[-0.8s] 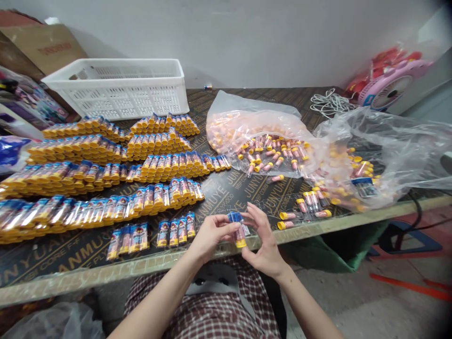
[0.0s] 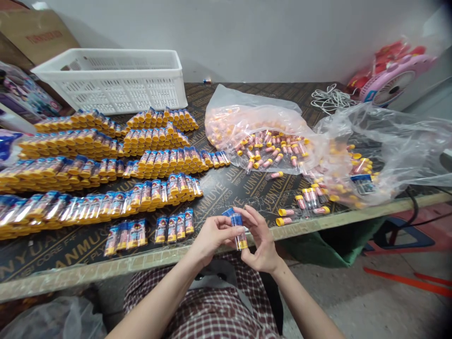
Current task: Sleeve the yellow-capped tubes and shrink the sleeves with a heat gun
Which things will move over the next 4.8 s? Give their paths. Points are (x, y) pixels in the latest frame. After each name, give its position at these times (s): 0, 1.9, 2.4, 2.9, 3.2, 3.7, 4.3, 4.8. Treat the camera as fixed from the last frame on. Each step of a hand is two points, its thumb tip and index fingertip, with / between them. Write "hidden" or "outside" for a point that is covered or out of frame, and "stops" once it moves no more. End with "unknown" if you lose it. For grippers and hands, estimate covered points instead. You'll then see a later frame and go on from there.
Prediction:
yellow-capped tube with blue sleeve: (239, 232) (149, 230) stops
yellow-capped pink tube: hidden hidden hidden hidden hidden hidden (264, 192) (243, 223)
blue printed shrink sleeve: hidden hidden hidden hidden hidden (234, 214) (217, 211) (217, 212)
row of sleeved tubes: (150, 233) (102, 240) stops
handful of yellow-capped pink tubes: (253, 148) (253, 148) (255, 142) (258, 155) (260, 163) (287, 194) (281, 197) (281, 197)
right hand: (245, 248)/(246, 209) (161, 223)/(165, 221) (240, 142)/(243, 139) unknown

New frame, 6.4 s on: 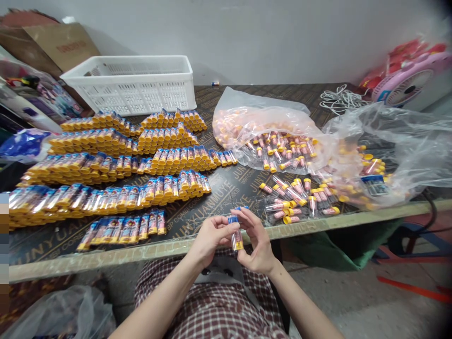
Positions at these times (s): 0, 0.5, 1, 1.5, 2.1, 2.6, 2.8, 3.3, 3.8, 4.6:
yellow-capped pink tube: (236, 234) (202, 223) (186, 222) (171, 222) stops
yellow-capped pink tube: hidden hidden hidden (283, 212) (269, 208) (255, 215) (251, 217) (236, 224) (242, 233) (234, 230)
blue printed shrink sleeve: (234, 230) (202, 219) (186, 219) (171, 219) stops
blue printed shrink sleeve: hidden hidden hidden (238, 212) (234, 205) (228, 205) (228, 206) (231, 216) (241, 229) (233, 227)
left hand: (240, 225)/(236, 227) (212, 216)/(202, 212) (187, 212)/(180, 210) (237, 213)/(231, 213) (234, 206)/(226, 206) (223, 199)/(221, 205) (221, 199)/(220, 206) (234, 212)/(230, 207) (244, 225)/(245, 227) (235, 220)/(231, 223)
right hand: (242, 249)/(243, 211) (238, 240)/(253, 202) (271, 209)/(268, 199) (281, 206)/(277, 202) (274, 217)/(272, 210) (263, 230)/(262, 219) (259, 231)/(257, 220) (247, 236)/(242, 218) (248, 248)/(246, 210) (243, 247)/(251, 207)

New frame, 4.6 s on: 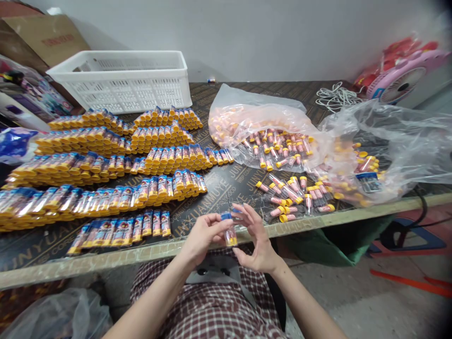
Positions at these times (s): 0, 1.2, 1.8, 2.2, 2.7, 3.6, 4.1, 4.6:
yellow-capped pink tube: (229, 231) (173, 220) stops
yellow-capped pink tube: hidden (270, 194) (262, 203) (261, 206) (247, 214) (237, 228) (237, 228) (184, 213)
blue printed shrink sleeve: (228, 227) (173, 218) stops
blue printed shrink sleeve: hidden (236, 213) (235, 211) (225, 204) (223, 204) (236, 224) (236, 224) (183, 211)
left hand: (230, 220)/(226, 223) (235, 210)/(233, 212) (231, 212)/(232, 212) (230, 208)/(222, 203) (217, 196)/(216, 203) (241, 223)/(241, 223) (241, 224)/(240, 224) (190, 212)/(182, 204)
right hand: (238, 247)/(246, 206) (265, 197)/(265, 187) (266, 209)/(268, 204) (269, 218)/(270, 209) (257, 232)/(255, 221) (242, 241)/(243, 207) (241, 242)/(246, 207) (259, 209)/(257, 194)

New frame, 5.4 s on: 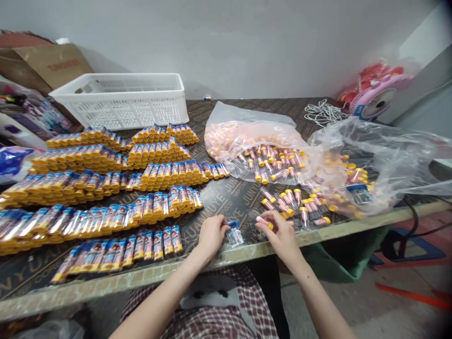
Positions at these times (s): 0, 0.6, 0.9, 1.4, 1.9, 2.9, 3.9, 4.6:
yellow-capped pink tube: (263, 221) (257, 226) (248, 230) (236, 237) (229, 241) (229, 249) (183, 237) (183, 237)
blue printed shrink sleeve: (230, 229) (225, 221) (219, 219) (221, 224) (226, 236) (228, 245) (183, 234) (183, 234)
left hand: (228, 227)/(226, 229) (228, 223)/(219, 220) (219, 218)/(216, 219) (214, 215)/(212, 220) (232, 236)/(231, 231) (234, 242)/(232, 243) (230, 228)/(225, 225) (228, 226)/(226, 228)
right hand: (259, 222)/(261, 219) (262, 236)/(263, 226) (257, 245)/(255, 232) (246, 253)/(242, 239) (240, 253)/(240, 226) (236, 266)/(235, 226) (265, 205)/(260, 193) (259, 231)/(256, 224)

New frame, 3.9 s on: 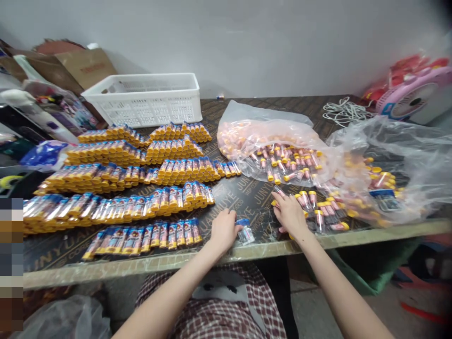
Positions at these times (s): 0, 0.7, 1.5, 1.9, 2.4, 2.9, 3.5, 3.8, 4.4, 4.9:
yellow-capped pink tube: hidden (265, 222) (256, 226) (247, 232) (241, 236) (244, 244) (243, 242) (233, 236) (216, 232) (204, 229)
yellow-capped pink tube: hidden hidden hidden hidden hidden hidden (281, 194) (281, 194) (276, 198) (279, 211)
blue printed shrink sleeve: (241, 226) (242, 222) (233, 215) (232, 219) (239, 231) (243, 240) (242, 238) (231, 232) (215, 228) (204, 226)
left hand: (241, 226)/(236, 222) (239, 223)/(237, 225) (228, 208)/(226, 214) (224, 208)/(224, 215) (243, 228)/(241, 224) (250, 241)/(248, 236) (249, 239)/(244, 236) (236, 229)/(231, 229) (220, 223)/(218, 217) (248, 224)/(247, 225)
right hand: (277, 205)/(272, 193) (271, 229)/(268, 223) (265, 243)/(263, 230) (258, 248)/(253, 236) (252, 249)/(251, 225) (251, 260)/(250, 222) (249, 259)/(249, 221) (245, 246)/(247, 211) (279, 202)/(274, 194) (281, 216)/(278, 204)

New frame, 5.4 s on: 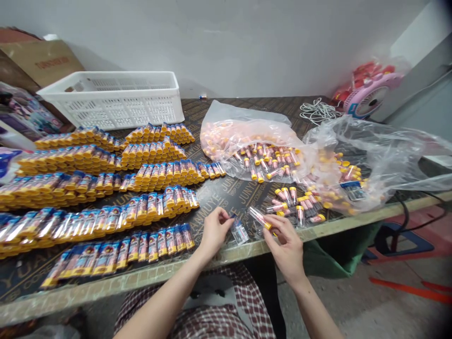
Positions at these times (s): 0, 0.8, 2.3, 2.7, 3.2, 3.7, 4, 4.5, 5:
yellow-capped pink tube: (260, 218) (238, 232) (233, 245) (233, 245) (198, 226) (201, 228) stops
yellow-capped pink tube: hidden hidden hidden hidden hidden hidden (272, 212) (261, 220) (252, 227)
blue printed shrink sleeve: (233, 219) (223, 219) (232, 241) (233, 241) (198, 224) stops
blue printed shrink sleeve: hidden hidden hidden hidden hidden (237, 229) (236, 225) (235, 221) (227, 217)
left hand: (234, 220)/(229, 220) (214, 210)/(214, 217) (238, 240)/(236, 238) (238, 241)/(235, 239) (202, 225)/(195, 215) (236, 228)/(230, 224) (233, 226)/(231, 227) (234, 223)/(230, 223) (222, 210)/(220, 216)
right hand: (266, 229)/(263, 219) (248, 246)/(243, 233) (241, 261)/(240, 224) (239, 261)/(240, 222) (252, 228)/(249, 209) (280, 207)/(277, 201) (273, 215)/(270, 209) (269, 230)/(266, 219) (260, 241)/(259, 229)

